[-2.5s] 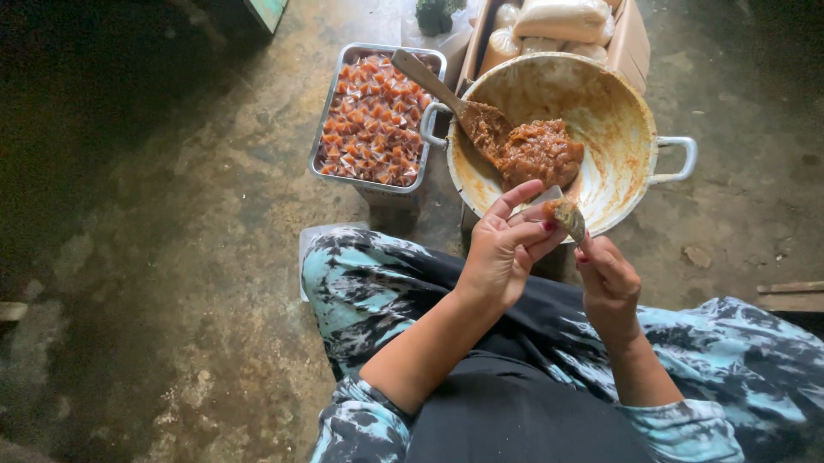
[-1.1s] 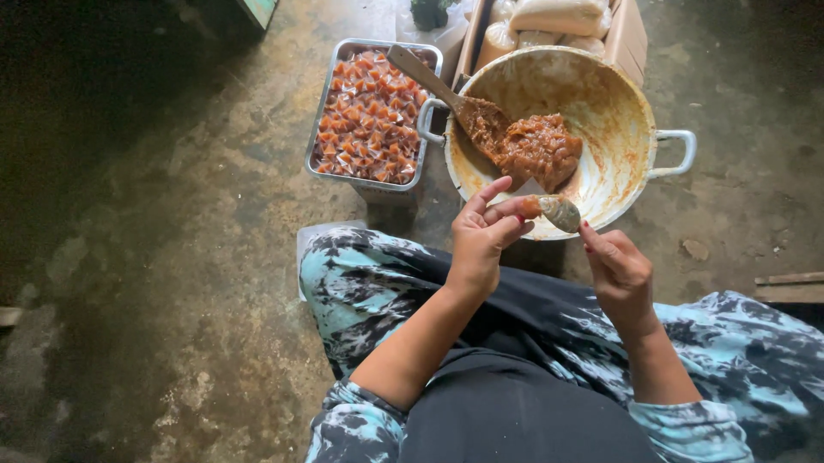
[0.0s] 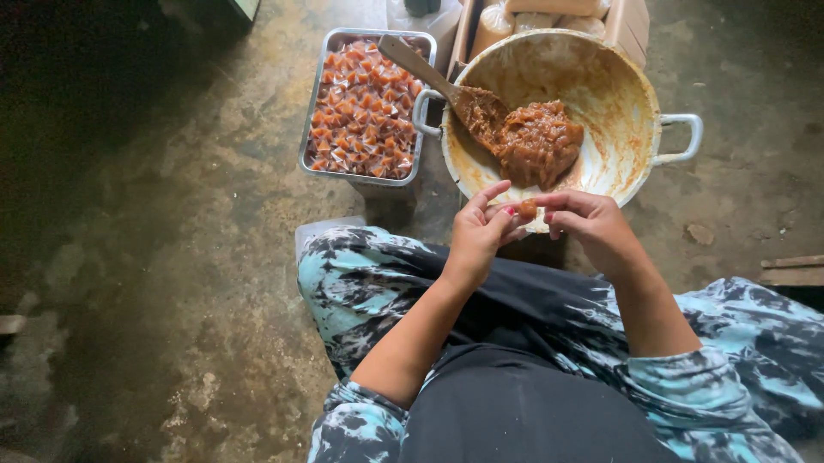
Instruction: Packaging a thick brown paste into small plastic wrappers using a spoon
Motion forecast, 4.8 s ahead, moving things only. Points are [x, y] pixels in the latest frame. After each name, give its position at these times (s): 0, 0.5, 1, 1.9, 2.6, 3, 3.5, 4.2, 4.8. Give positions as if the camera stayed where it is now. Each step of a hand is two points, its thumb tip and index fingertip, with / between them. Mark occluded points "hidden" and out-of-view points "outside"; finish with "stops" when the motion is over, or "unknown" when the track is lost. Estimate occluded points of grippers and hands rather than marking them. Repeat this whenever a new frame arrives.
small clear plastic wrapper: [524, 210] [534, 209] [544, 211] [578, 259] [581, 234] [583, 236] [577, 237] [564, 243] [572, 216]
left hand: [511, 212]/[508, 183] [510, 219]/[517, 182] [545, 221]/[540, 188] [560, 257]/[565, 232] [576, 246]/[579, 213] [574, 239]/[578, 214] [584, 241]/[582, 213] [553, 221]/[561, 212] [558, 203]/[561, 193]
right hand: [547, 217]/[539, 198] [556, 212]/[535, 190] [563, 233]/[568, 199] [583, 234]/[575, 231] [628, 235]/[641, 209] [605, 235]/[558, 188] [605, 231]/[552, 178] [586, 222]/[584, 225] [585, 227]/[586, 195]

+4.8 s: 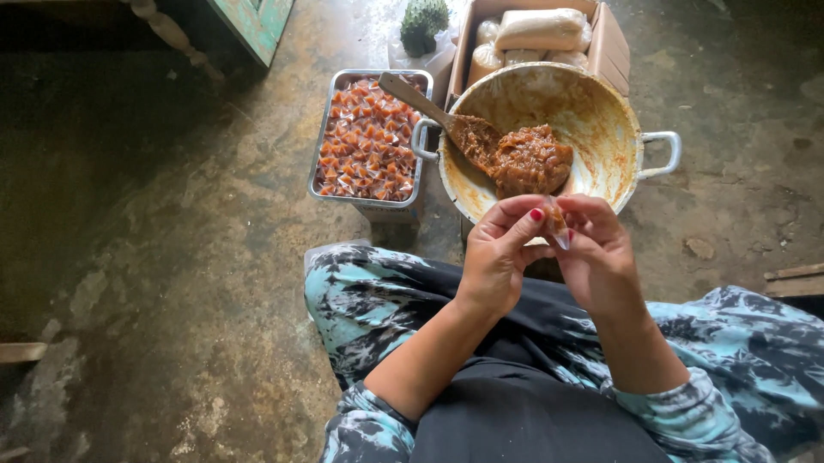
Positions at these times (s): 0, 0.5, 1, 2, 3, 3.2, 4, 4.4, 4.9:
small metal spoon: [603, 235] [603, 235] [603, 235] [603, 235] [603, 235] [603, 235] [564, 212] [534, 196] [531, 202]
small clear plastic wrapper: [555, 223] [562, 214] [567, 225] [559, 220] [554, 225] [535, 218] hidden hidden hidden
left hand: [540, 210]/[543, 202] [547, 210]/[549, 196] [552, 226]/[551, 207] [538, 219]/[548, 208] [545, 226]/[546, 216] [527, 214]/[529, 208] [399, 146]/[383, 135] [500, 247]/[494, 252] [501, 244]/[495, 252]
right hand: [569, 233]/[568, 204] [574, 220]/[573, 199] [583, 229]/[579, 214] [584, 218]/[578, 213] [573, 237]/[565, 226] [554, 224]/[547, 213] [578, 222]/[578, 215] [550, 213]/[536, 205] [537, 205]/[538, 212]

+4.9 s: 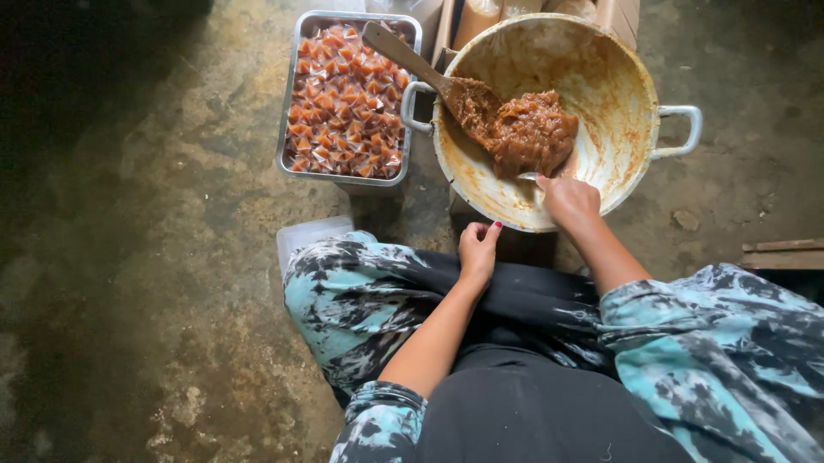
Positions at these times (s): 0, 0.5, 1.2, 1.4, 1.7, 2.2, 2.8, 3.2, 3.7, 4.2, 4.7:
small metal spoon: [534, 177] [532, 186] [538, 182] [537, 184] [527, 188] [539, 181] [542, 189] [546, 184] [546, 188] [550, 189] [549, 200]
right hand: [542, 182]/[540, 187] [550, 201]/[536, 197] [563, 195]/[548, 186] [558, 197]/[544, 190] [555, 198]/[536, 190] [555, 197]/[543, 198] [560, 199]/[551, 202] [564, 196]/[554, 200] [572, 195]/[557, 194] [570, 195]/[558, 199] [569, 204]/[558, 206]

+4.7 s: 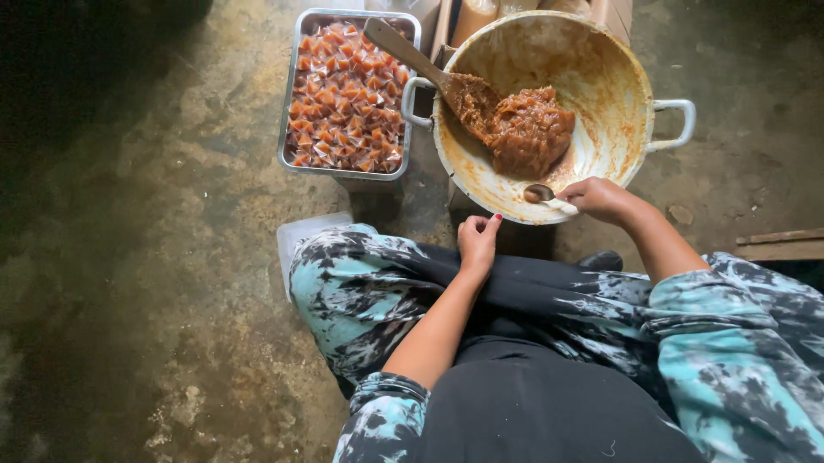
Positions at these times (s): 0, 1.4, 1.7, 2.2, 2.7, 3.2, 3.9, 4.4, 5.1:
small metal spoon: [547, 195] [591, 165] [616, 172] [587, 194] [591, 206] [589, 210] [577, 192] [649, 213] [649, 213]
small clear plastic wrapper: hidden [530, 283] [548, 193] [565, 177] [569, 183] [559, 183] [507, 185] [533, 191] [557, 199]
left hand: [500, 216]/[490, 224] [517, 272]/[526, 267] [530, 211]/[524, 203] [562, 204]/[545, 159] [568, 210]/[549, 166] [556, 209]/[538, 168] [503, 204]/[481, 174] [518, 192]/[518, 186] [561, 216]/[554, 184]
right hand: [567, 199]/[556, 201] [611, 184]/[598, 167] [625, 210]/[615, 180] [597, 235]/[596, 209] [594, 234]/[592, 217] [594, 234]/[591, 217] [588, 200]/[584, 200] [549, 208]/[545, 187] [581, 208]/[570, 171]

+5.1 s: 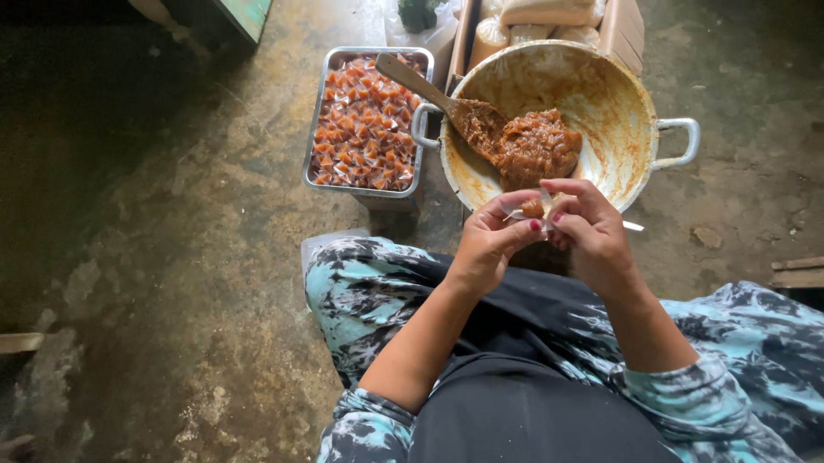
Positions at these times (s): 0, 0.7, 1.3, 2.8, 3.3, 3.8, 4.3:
small clear plastic wrapper: [536, 210] [544, 205] [565, 225] [563, 242] [563, 218] [567, 215] [571, 231]
left hand: [539, 225]/[535, 196] [545, 210]/[542, 191] [551, 227]/[553, 209] [551, 220]/[556, 216] [542, 211]/[546, 200] [552, 212]/[553, 197] [560, 238]/[562, 221]
right hand: [557, 218]/[547, 184] [566, 224]/[571, 217] [578, 230]/[569, 180] [584, 216]/[575, 224] [575, 230]/[578, 197] [582, 219]/[577, 200] [588, 240]/[585, 223]

